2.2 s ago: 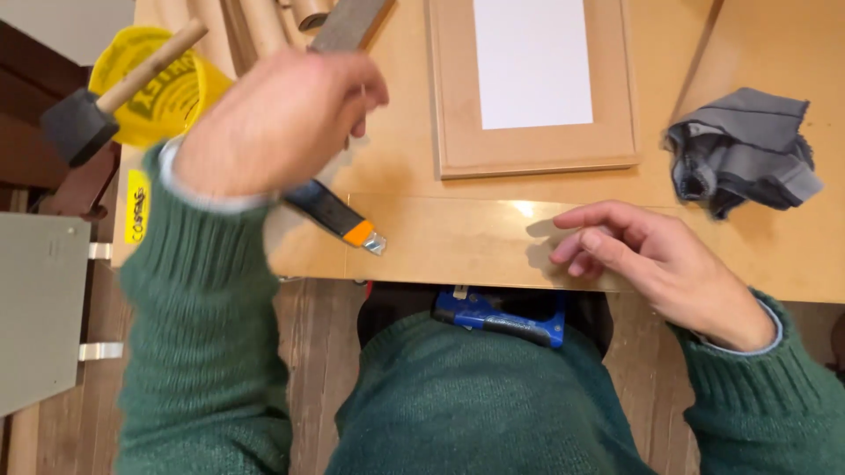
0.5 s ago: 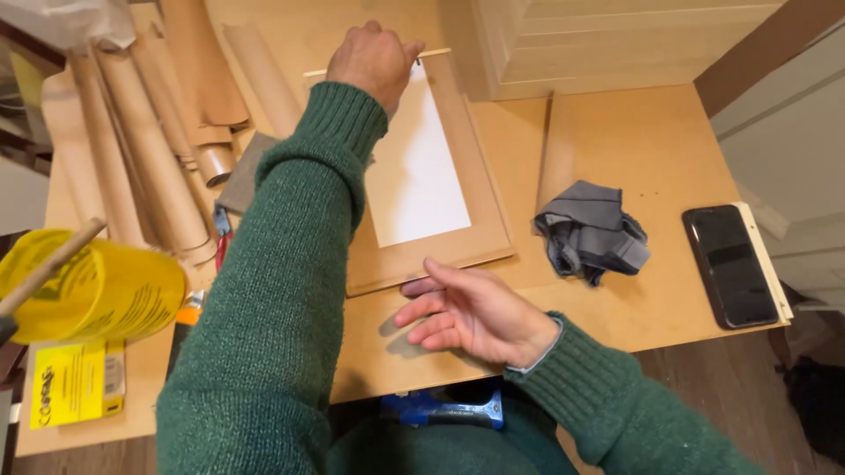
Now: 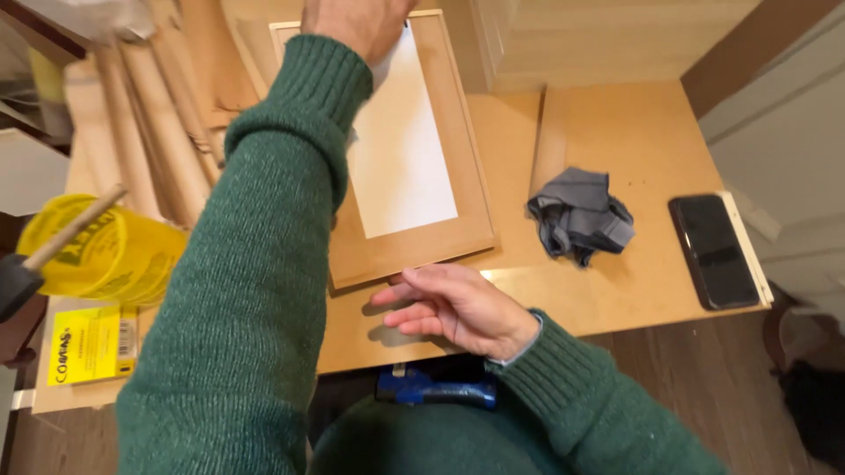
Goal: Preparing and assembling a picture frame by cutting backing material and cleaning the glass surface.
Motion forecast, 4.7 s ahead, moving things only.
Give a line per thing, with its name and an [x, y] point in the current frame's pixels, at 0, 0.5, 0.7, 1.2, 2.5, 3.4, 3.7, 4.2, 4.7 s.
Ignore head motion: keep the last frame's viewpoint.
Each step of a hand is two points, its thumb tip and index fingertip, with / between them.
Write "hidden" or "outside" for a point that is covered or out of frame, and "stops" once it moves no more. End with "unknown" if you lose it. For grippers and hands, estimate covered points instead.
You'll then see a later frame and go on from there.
wooden picture frame with white sheet: [400, 145] [366, 64] [284, 182] [386, 183] [400, 163] [363, 164] stops
gray cloth: [580, 215] [580, 215] [580, 215] hidden hidden [554, 213] [560, 200] [439, 219] [395, 78]
left hand: [372, 16]/[389, 0] [89, 68]/outside [234, 340]/[110, 262] [381, 339]/[396, 287] [386, 296]/[405, 263] [302, 185]/[316, 150] [316, 170]/[326, 141] [442, 241]/[414, 171] [301, 157]/[277, 147]
right hand: [416, 273]/[391, 290] [509, 170]/[503, 123] [524, 119]/[523, 43] [353, 26]/[388, 53] [383, 45]/[402, 37] [549, 244]/[581, 186] [583, 214]/[581, 183] [480, 193]/[440, 168] [396, 75]/[406, 44]

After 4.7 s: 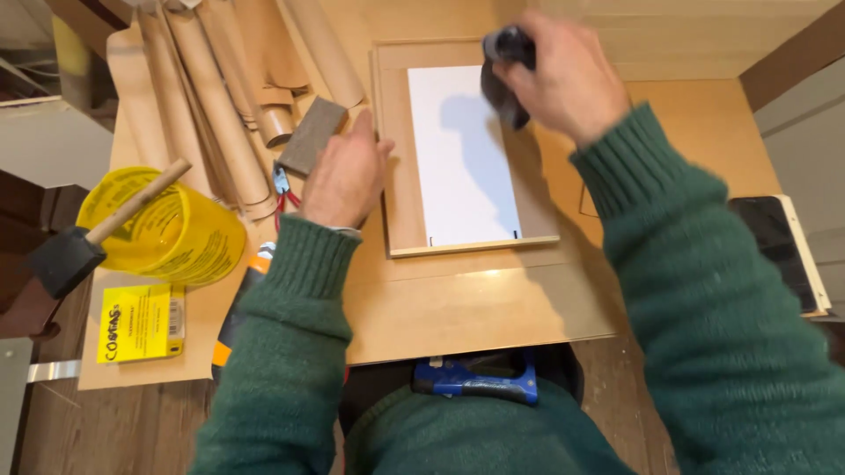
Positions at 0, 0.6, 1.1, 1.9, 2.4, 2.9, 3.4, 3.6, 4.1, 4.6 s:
gray cloth: [506, 73] [376, 46] [434, 33] [460, 74] [447, 95] [709, 149] [682, 165] stops
strip of brown paper tape: [609, 129] [609, 129] [609, 129] [609, 129] [609, 129] [609, 129] [587, 197] [588, 181] [455, 334] [465, 322]
left hand: [388, 142]/[366, 130] [393, 137]/[375, 130] [391, 139]/[377, 142] [397, 143]/[380, 147] [401, 138]/[383, 138] [387, 145]/[377, 146] [368, 146]/[363, 118] [358, 152]/[359, 122] [407, 329]/[403, 316] [410, 318]/[402, 307]
right hand: [497, 71]/[510, 43] [385, 49]/[377, 29] [401, 12]/[426, 28] [415, 33]/[438, 23] [398, 85]/[427, 81] [628, 138]/[642, 116] [603, 179]/[590, 163] [610, 203]/[603, 190] [511, 342]/[509, 313] [525, 317]/[543, 289]

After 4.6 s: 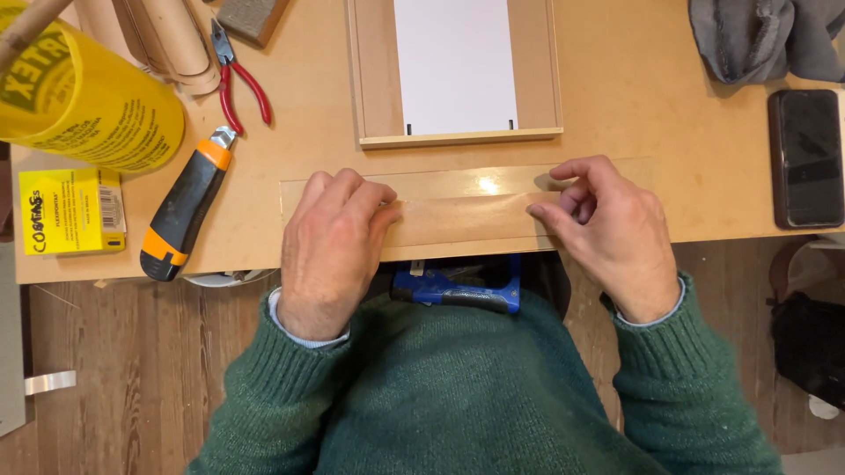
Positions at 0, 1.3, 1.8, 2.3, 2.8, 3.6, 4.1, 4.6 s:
black and orange utility knife: [188, 205] [183, 206] [182, 203] [188, 197] [293, 255] [332, 254] stops
strip of brown paper tape: [465, 220] [379, 239] stops
foam brush with wooden handle: [26, 29] outside outside outside [486, 189] [479, 207] [550, 203] [659, 219]
left hand: [396, 213]/[386, 199] [230, 245]/[177, 207] [218, 241]/[184, 203] [214, 237]/[179, 201] [266, 295]/[291, 242] [296, 291]/[325, 245] [304, 285]/[328, 240] [305, 288]/[329, 242]
right hand: [535, 210]/[562, 177] [58, 42]/[31, 26] unknown

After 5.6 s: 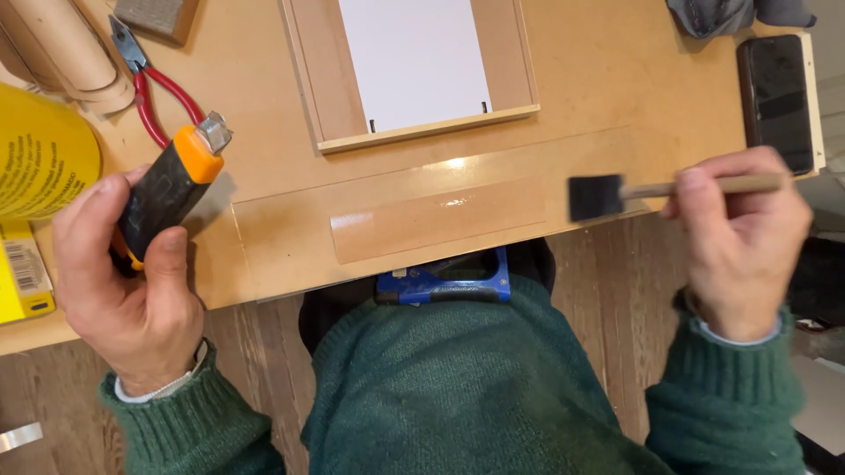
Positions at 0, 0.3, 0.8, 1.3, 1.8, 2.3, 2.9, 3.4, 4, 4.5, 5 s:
black and orange utility knife: [168, 194] [138, 189] [145, 184] [137, 193] [143, 190] [142, 190] [137, 187] [141, 181] [162, 183] [165, 182] [160, 198]
foam brush with wooden handle: [654, 191] [550, 198] [292, 273] [292, 232] [345, 212] [340, 245] [510, 217] [433, 209] [618, 194] [568, 89] outside
left hand: [180, 231]/[126, 206] [153, 225]/[93, 209] [152, 217]/[74, 191] [146, 225]/[74, 200] [148, 226]/[86, 201] [149, 222]/[92, 199] [145, 222]/[83, 199] [149, 225]/[94, 192] [163, 220]/[109, 187] [168, 216]/[83, 191] [163, 221]/[89, 196]
right hand: [695, 170]/[694, 176] [568, 209]/[571, 193] [294, 292]/[308, 276] [321, 245]/[364, 240] [370, 225]/[420, 217] [366, 259]/[411, 252] [530, 200]/[537, 205] [449, 201]/[457, 196] [652, 174]/[647, 188] [587, 139]/[595, 128] outside

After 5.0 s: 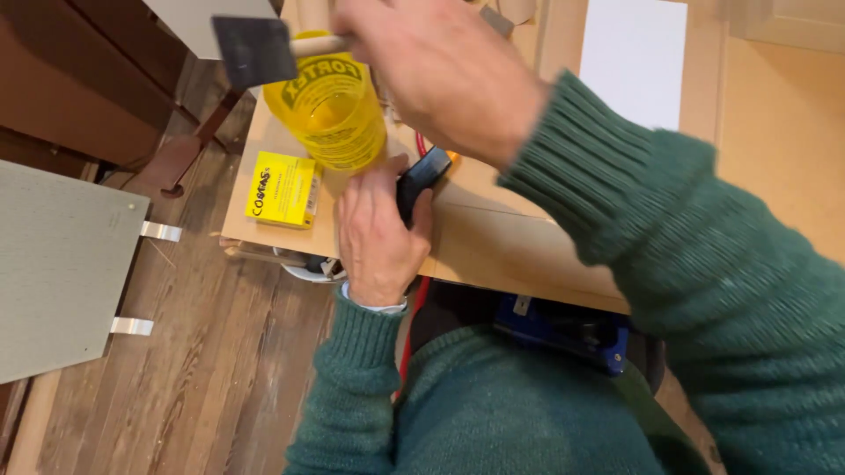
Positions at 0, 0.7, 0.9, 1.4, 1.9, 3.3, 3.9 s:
black and orange utility knife: [421, 178] [416, 173] [402, 169] [409, 164] [406, 169] [397, 177] [397, 177]
strip of brown paper tape: [528, 257] [528, 257] [528, 257] [544, 273] [546, 277] [610, 183] [608, 190]
foam brush with wooden handle: [297, 49] [274, 72] stops
left hand: [424, 193]/[402, 158] [422, 190]/[407, 163] [411, 194]/[403, 168] [406, 196]/[409, 170] [426, 175]/[398, 163] [540, 143]/[531, 118] [537, 157]/[534, 129]
right hand: [359, 43]/[364, 31] [702, 160]/[659, 138] [838, 276]/[770, 265] [790, 297]/[728, 296] [695, 322]/[686, 297] [730, 199]/[732, 197] [727, 200]/[729, 200]

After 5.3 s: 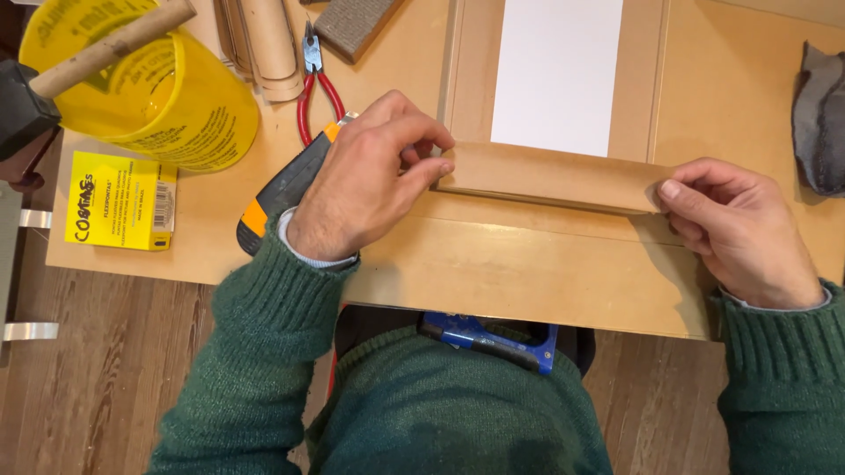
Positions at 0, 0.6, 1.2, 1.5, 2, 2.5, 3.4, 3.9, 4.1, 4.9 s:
left hand: [446, 162]/[444, 145] [451, 172]/[444, 153] [452, 183]/[446, 147] [446, 179]/[444, 150] [445, 176]/[442, 148] [444, 178]/[445, 145] [415, 153]/[443, 148] [413, 153]/[441, 160] [416, 153]/[442, 159] [447, 176]/[433, 160]

